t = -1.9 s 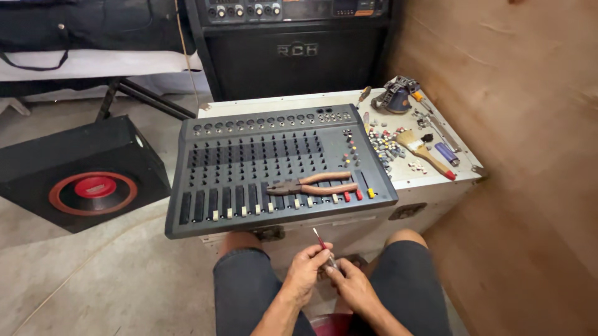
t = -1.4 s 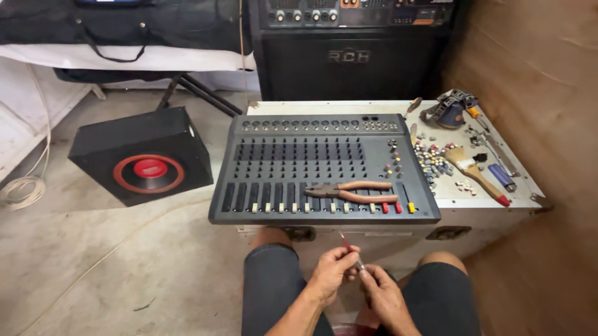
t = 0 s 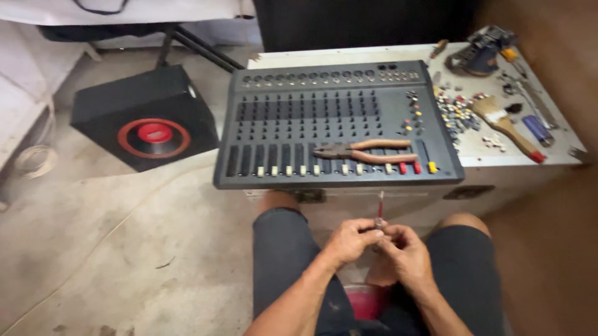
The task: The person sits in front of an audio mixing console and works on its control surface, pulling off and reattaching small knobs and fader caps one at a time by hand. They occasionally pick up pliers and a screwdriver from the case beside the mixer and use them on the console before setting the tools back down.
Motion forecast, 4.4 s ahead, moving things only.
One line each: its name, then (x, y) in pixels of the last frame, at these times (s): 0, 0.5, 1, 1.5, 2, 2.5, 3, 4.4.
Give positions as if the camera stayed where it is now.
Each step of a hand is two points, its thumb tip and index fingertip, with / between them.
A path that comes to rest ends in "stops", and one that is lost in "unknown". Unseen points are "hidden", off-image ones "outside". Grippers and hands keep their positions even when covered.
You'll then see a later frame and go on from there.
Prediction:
red and clear tester screwdriver: (379, 217) (381, 220) (379, 218) (380, 221) (382, 223) (376, 218) (373, 215) (363, 214)

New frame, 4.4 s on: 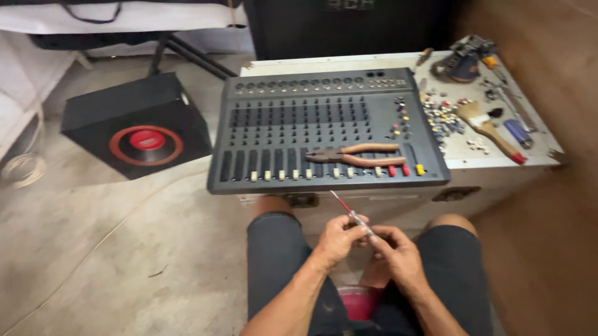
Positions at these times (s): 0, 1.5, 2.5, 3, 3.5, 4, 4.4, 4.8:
red and clear tester screwdriver: (354, 216) (365, 221) (363, 218) (364, 219) (371, 227) (371, 227) (356, 216) (356, 216)
left hand: (364, 227)/(366, 221) (366, 226)/(375, 223) (363, 224)/(373, 224) (363, 224)/(374, 220) (371, 231)/(379, 227) (373, 237)/(379, 231) (358, 219)/(366, 216) (358, 220)/(367, 215)
right hand: (374, 239)/(371, 232) (360, 256)/(372, 238) (360, 253)/(378, 238) (373, 241)/(381, 233) (374, 242)/(384, 240) (378, 241)/(385, 241) (379, 237)/(386, 235) (377, 236)/(381, 230)

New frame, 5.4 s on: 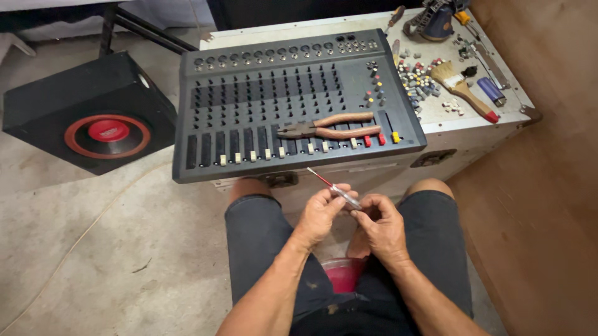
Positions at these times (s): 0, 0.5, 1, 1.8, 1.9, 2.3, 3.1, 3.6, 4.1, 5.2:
red and clear tester screwdriver: (335, 189) (342, 190) (443, 129) (418, 107) (400, 104) (338, 105) (316, 104) stops
left hand: (342, 197)/(348, 188) (348, 199)/(356, 195) (357, 140)/(356, 136) (358, 133)/(348, 121) (354, 129)/(343, 115) (351, 129)/(334, 119) (357, 122)/(334, 100) (359, 119)/(336, 97) (378, 95)/(371, 88) (382, 89)/(379, 77)
right hand: (354, 214)/(361, 206) (355, 210)/(357, 203) (450, 139)/(457, 140) (425, 118)/(434, 120) (406, 113)/(416, 114) (359, 108)/(359, 100) (404, 88)/(400, 85) (384, 96)/(389, 89) (382, 95)/(388, 92) (395, 88)/(398, 84)

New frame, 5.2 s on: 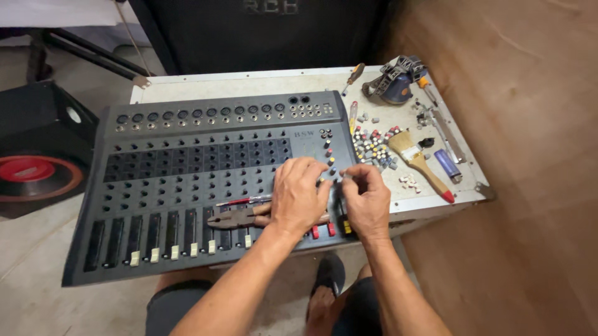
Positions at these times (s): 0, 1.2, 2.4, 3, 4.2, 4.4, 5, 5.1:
small gray mixer knob: (341, 175) (334, 182) (333, 179) (332, 179) (337, 186) stops
right hand: (345, 176)/(349, 171) (337, 183)/(338, 179) (339, 181)/(338, 177) (338, 183)/(336, 179) (331, 189)/(330, 172) (334, 188)/(334, 176) (332, 190)/(332, 175) (333, 187)/(338, 172)

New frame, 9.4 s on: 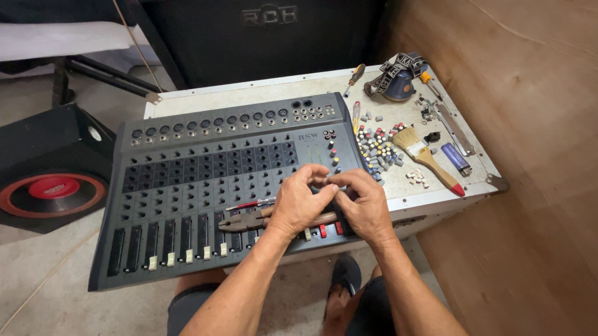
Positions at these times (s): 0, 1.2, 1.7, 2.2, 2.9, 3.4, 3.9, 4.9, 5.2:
small gray mixer knob: (338, 187) (333, 185) (339, 181) (334, 183) (334, 183) (341, 178) (355, 173) (337, 175) (336, 177)
left hand: (333, 188)/(323, 173) (327, 185)/(323, 170) (321, 175)/(319, 172) (329, 184)/(322, 173) (335, 188)/(329, 180) (337, 193)/(334, 182) (329, 190)/(330, 182) (326, 186)/(328, 181) (324, 186)/(327, 181)
right hand: (333, 191)/(333, 180) (333, 190)/(333, 179) (339, 184)/(340, 173) (333, 190)/(333, 175) (340, 189)/(341, 179) (343, 183)/(346, 171) (359, 172)/(356, 164) (342, 178)/(345, 169) (340, 181)/(342, 171)

